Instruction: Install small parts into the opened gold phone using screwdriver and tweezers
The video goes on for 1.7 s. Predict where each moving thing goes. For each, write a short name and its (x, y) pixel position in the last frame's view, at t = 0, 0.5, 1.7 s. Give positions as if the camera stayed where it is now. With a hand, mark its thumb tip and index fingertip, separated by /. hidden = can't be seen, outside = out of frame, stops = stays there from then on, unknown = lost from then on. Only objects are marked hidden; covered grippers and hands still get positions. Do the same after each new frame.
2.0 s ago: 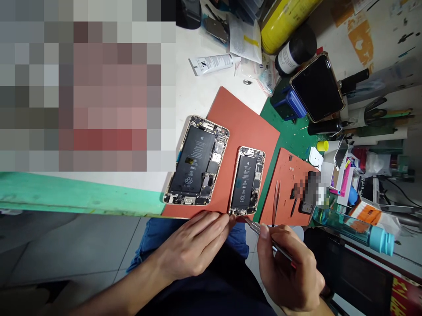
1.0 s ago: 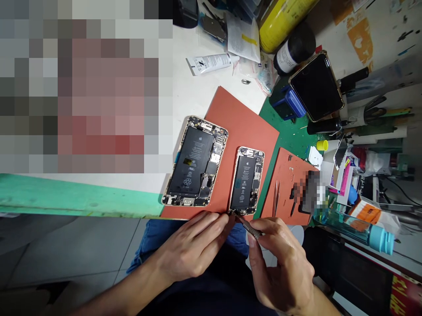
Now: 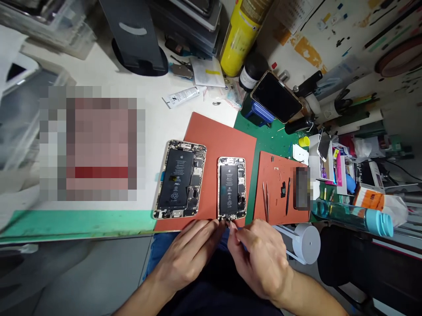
silver precision screwdriver with red cap: (235, 229) (240, 242) (305, 223)
left hand: (214, 237)/(223, 232) (216, 234)/(224, 233) (208, 220)/(238, 219)
right hand: (236, 230)/(231, 235) (236, 230)/(230, 239) (309, 230)/(305, 218)

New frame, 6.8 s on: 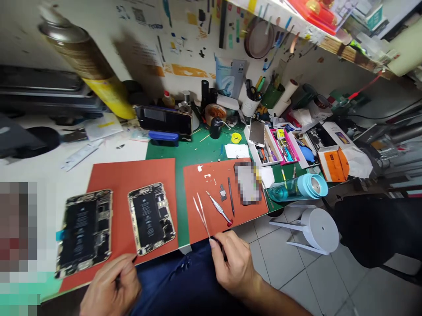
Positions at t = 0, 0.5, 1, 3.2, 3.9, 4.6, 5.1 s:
silver precision screwdriver with red cap: (219, 208) (219, 208) (219, 208) (225, 200) (205, 230) (181, 248) (178, 250)
metal tweezers: (202, 215) (200, 211) (180, 208) stops
right hand: (216, 242)/(212, 242) (208, 224)/(207, 234) (185, 222)/(188, 232) (219, 201)/(228, 194) (194, 230)/(211, 216) (170, 250)/(190, 234) (165, 255)/(186, 238)

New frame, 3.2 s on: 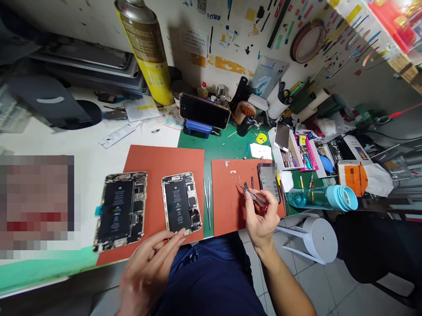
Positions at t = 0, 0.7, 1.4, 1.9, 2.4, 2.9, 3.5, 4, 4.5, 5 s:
silver precision screwdriver with red cap: (255, 198) (237, 224) (213, 238) (213, 240) (214, 242) (224, 239) (204, 244) (203, 242) (206, 243) (215, 234)
left hand: (173, 247)/(184, 232) (174, 247)/(178, 239) (172, 251)/(177, 254) (175, 251)/(177, 256) (180, 253)/(182, 254) (176, 258)/(181, 251) (180, 246)/(187, 241) stops
right hand: (249, 198)/(259, 193) (229, 222)/(242, 212) (205, 239)/(221, 226) (203, 243)/(219, 229) (205, 250)/(217, 230) (218, 240)/(227, 225) (201, 243)/(193, 235) (201, 242)/(192, 233) (204, 246)/(197, 235) (209, 235)/(219, 223)

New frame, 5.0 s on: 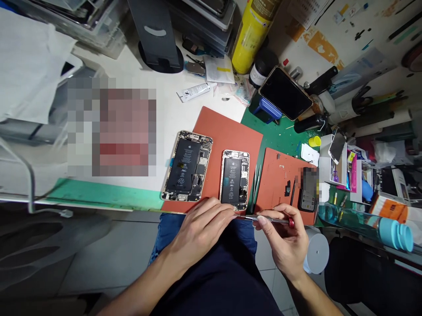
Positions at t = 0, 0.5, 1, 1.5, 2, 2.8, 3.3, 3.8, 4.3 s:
silver precision screwdriver with red cap: (267, 219) (268, 222) (267, 226) (269, 227) (264, 226) (255, 223) (255, 225) (252, 225) (255, 218)
right hand: (262, 218)/(273, 212) (260, 225)/(273, 215) (260, 229)/(272, 217) (263, 229)/(277, 217) (257, 226)/(262, 216) (247, 222)/(250, 218) (250, 224)/(248, 224) (248, 223)/(247, 224) (256, 224)/(253, 223)

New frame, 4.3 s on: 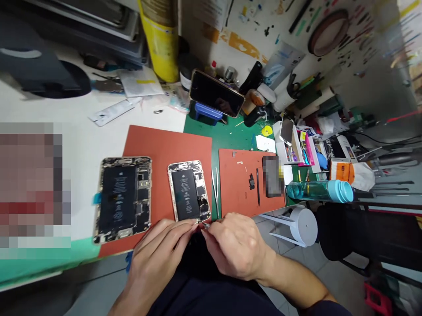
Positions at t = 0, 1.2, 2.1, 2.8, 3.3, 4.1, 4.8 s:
silver precision screwdriver with red cap: (208, 228) (227, 221) (227, 225) (228, 228) (220, 240) (209, 239) (199, 238)
left hand: (189, 230)/(197, 230) (191, 235)/(195, 228) (188, 236)/(196, 235) (189, 236)/(197, 234) (182, 245)/(189, 236) stops
right hand: (211, 234)/(205, 235) (229, 214)/(239, 213) (225, 224)/(236, 220) (225, 231)/(232, 220) (218, 244)/(213, 236) (210, 243)/(195, 235) (202, 245)/(191, 249)

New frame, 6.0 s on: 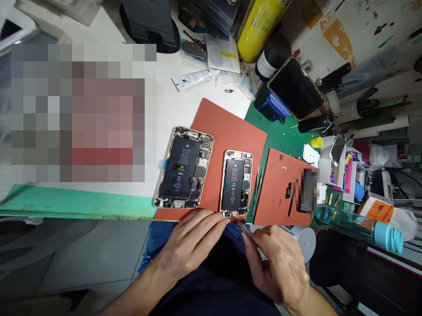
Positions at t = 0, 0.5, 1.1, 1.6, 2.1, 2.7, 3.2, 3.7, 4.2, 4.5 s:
silver precision screwdriver with red cap: (252, 237) (270, 240) (268, 236) (267, 237) (257, 234) (258, 234) (267, 242) (260, 241) (254, 238) (251, 238)
left hand: (214, 231)/(227, 222) (231, 218)/(241, 214) (228, 219)/(240, 215) (229, 219)/(241, 215) (228, 219)/(240, 215) (230, 219)/(237, 219) (224, 222)/(238, 215) (215, 226)/(227, 223) stops
right hand: (252, 239)/(250, 242) (265, 239)/(269, 241) (262, 232)/(265, 233) (260, 231)/(261, 233) (257, 235)/(254, 240) (254, 231)/(253, 235) (260, 235)/(261, 239) (253, 236)/(255, 240) (249, 238)/(248, 240) (248, 241)/(245, 242)

